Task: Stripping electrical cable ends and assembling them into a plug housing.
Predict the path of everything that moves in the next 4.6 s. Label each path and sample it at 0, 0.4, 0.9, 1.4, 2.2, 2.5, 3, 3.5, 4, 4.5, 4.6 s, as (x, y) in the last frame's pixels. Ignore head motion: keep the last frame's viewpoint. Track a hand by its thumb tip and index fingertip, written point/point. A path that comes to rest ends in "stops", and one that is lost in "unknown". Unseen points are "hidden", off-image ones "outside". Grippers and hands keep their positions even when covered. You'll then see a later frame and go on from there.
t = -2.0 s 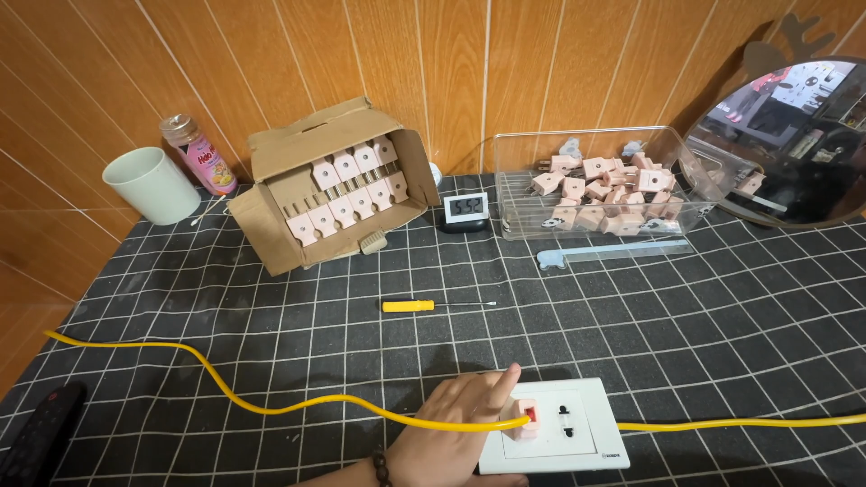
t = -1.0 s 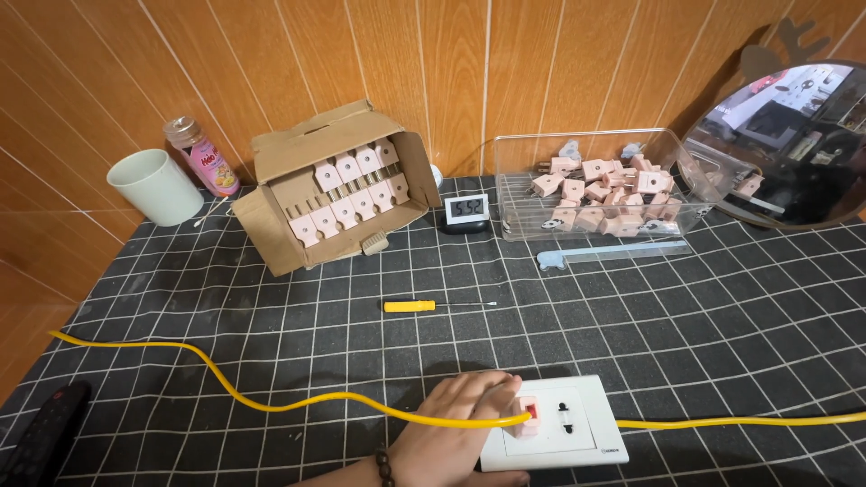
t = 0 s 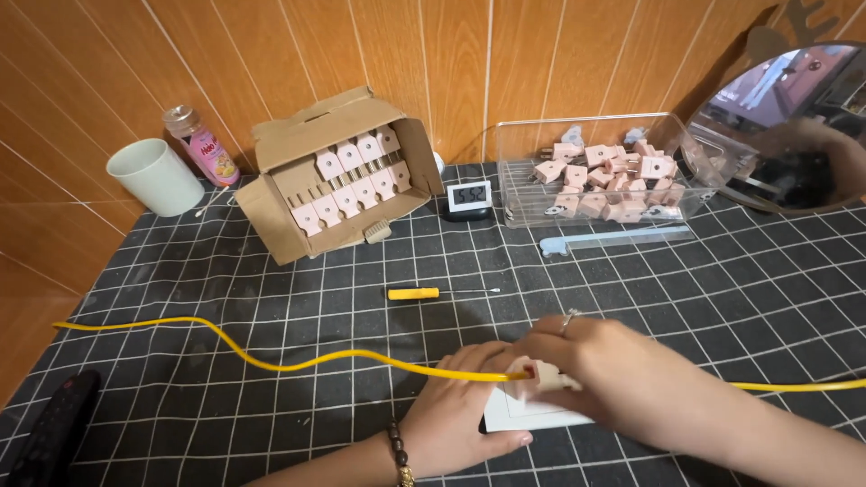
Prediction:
pink plug with yellow cable: (525, 376) (525, 385) (576, 376) (573, 383) (570, 371) stops
left hand: (528, 444)/(525, 355) (529, 445)/(527, 362) (531, 445)/(523, 354) (531, 442)/(524, 354) (530, 437)/(522, 354) (524, 432)/(512, 340) (520, 430)/(511, 340) (518, 430)/(505, 331) (517, 429)/(504, 332) (516, 430)/(505, 332) (518, 429)/(499, 327)
right hand: (525, 391)/(526, 377) (530, 396)/(523, 379) (572, 389)/(571, 372) (587, 390)/(580, 380) (573, 410)/(560, 352) (570, 448)/(560, 320) (564, 430)/(558, 329) (564, 429)/(555, 325) (565, 428)/(554, 328) (566, 427)/(555, 326) (565, 427)/(563, 313)

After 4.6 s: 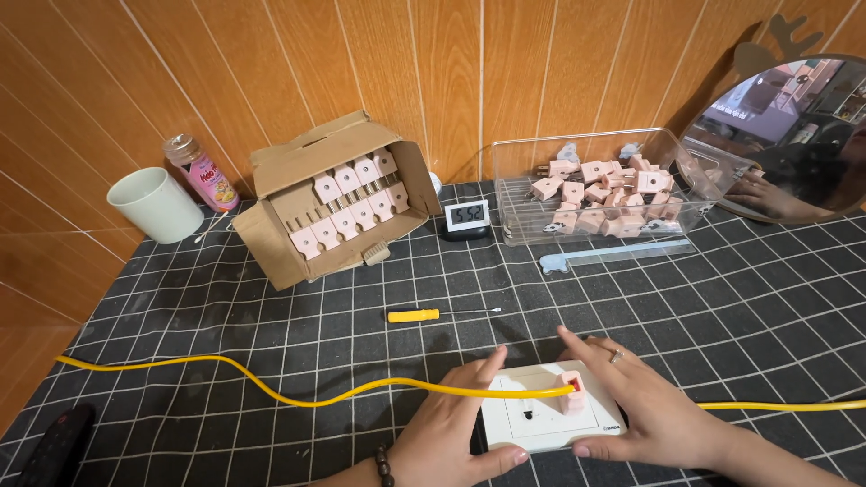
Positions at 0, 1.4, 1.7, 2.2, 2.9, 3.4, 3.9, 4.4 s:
left hand: (522, 456)/(499, 348) (520, 457)/(505, 356) (520, 457)/(514, 372) (520, 456)/(502, 350) (520, 457)/(512, 363) stops
right hand: (571, 451)/(564, 331) (571, 449)/(554, 341) (570, 451)/(543, 362) (573, 452)/(568, 328) (572, 452)/(549, 356) (571, 452)/(543, 367) stops

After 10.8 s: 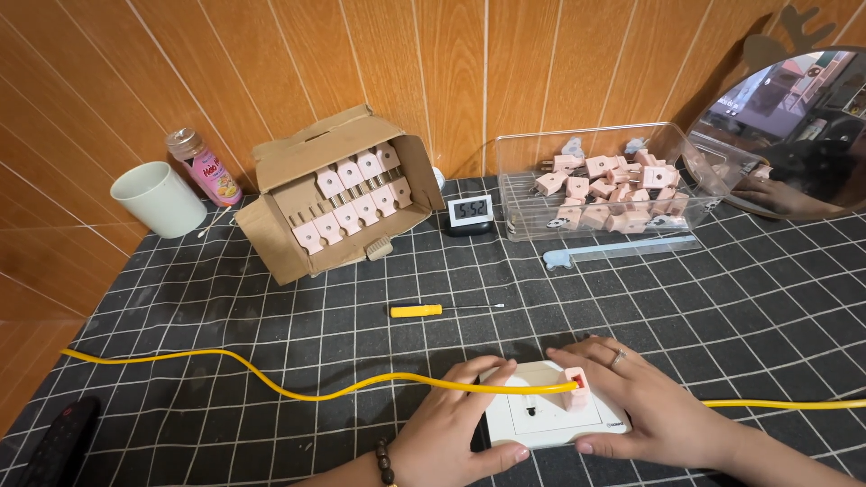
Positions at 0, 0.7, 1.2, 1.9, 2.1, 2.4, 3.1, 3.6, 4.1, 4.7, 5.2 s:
left hand: (522, 453)/(515, 362) (520, 453)/(510, 353) (521, 453)/(515, 360) (521, 454)/(516, 368) (522, 454)/(516, 367) (522, 454)/(515, 362) (522, 454)/(508, 353) (522, 454)/(505, 349) (521, 454)/(507, 351) (521, 454)/(506, 350) (523, 453)/(498, 341)
right hand: (575, 450)/(552, 355) (575, 448)/(564, 333) (575, 449)/(555, 351) (573, 449)/(548, 359) (573, 449)/(548, 359) (575, 449)/(555, 350) (574, 449)/(563, 333) (574, 448)/(567, 328) (574, 447)/(570, 325) (575, 449)/(566, 330) (575, 448)/(563, 333)

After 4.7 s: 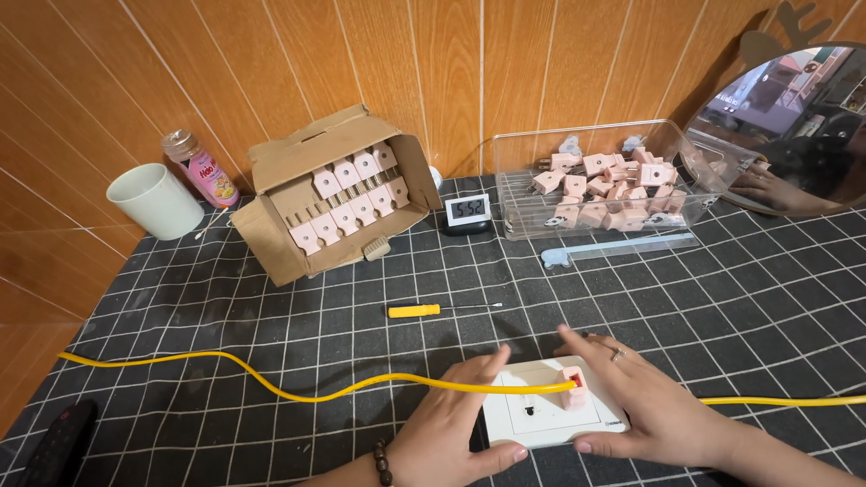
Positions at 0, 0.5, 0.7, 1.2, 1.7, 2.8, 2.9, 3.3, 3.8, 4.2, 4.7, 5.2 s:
pink plug with yellow cable: (574, 387) (574, 387) (574, 387) (574, 387) (574, 387) (574, 387) (574, 387) (574, 387) (567, 436) (543, 471) (518, 408) (500, 407)
white socket box with yellow cable: (553, 402) (553, 401) (553, 401) (553, 402) (553, 401) (554, 401) (554, 401) (553, 401) (549, 420) (548, 428) (550, 414) (551, 416)
left hand: (520, 453)/(504, 349) (521, 452)/(496, 340) (519, 453)/(514, 366) (519, 453)/(513, 361) (520, 454)/(506, 353) (519, 454)/(517, 362) (520, 454)/(516, 366) (520, 455)/(515, 368) outside/(581, 468) outside/(544, 475) (515, 448)/(541, 428) (507, 437)/(520, 426)
right hand: (573, 447)/(564, 329) (573, 446)/(560, 332) (572, 448)/(548, 354) (572, 447)/(552, 343) (573, 446)/(559, 333) (573, 447)/(563, 330) (573, 447)/(558, 336) (573, 448)/(555, 344) (569, 468)/(556, 373) (566, 478)/(558, 377) (567, 471)/(555, 372) (567, 467)/(548, 372)

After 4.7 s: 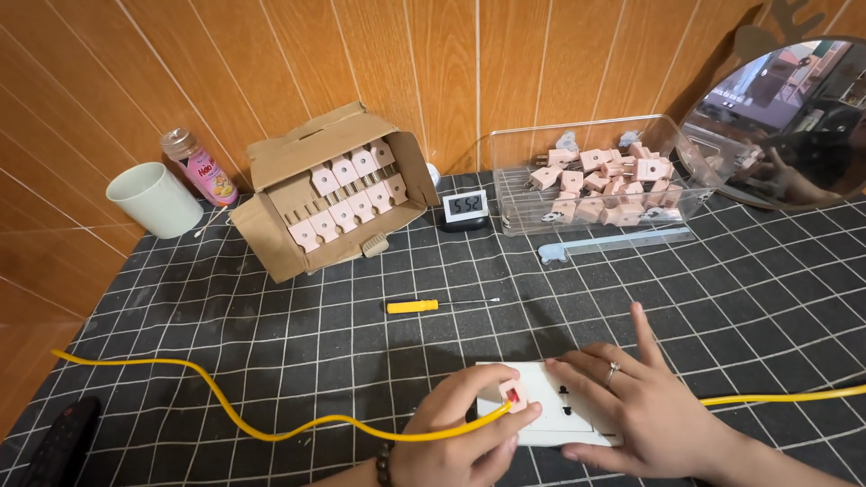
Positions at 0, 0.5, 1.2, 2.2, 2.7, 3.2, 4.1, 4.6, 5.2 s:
pink plug with yellow cable: (514, 395) (498, 394) (512, 376) (522, 394) stops
left hand: (511, 432)/(537, 413) (504, 422)/(516, 411) (507, 402)/(536, 396) (520, 428)/(548, 417) stops
right hand: (563, 456)/(552, 360) (563, 453)/(545, 361) (565, 458)/(543, 368) (587, 438)/(588, 424) (582, 451)/(587, 438) (578, 446)/(576, 423) (569, 459)/(556, 404) (567, 480)/(551, 422) (566, 460)/(551, 403)

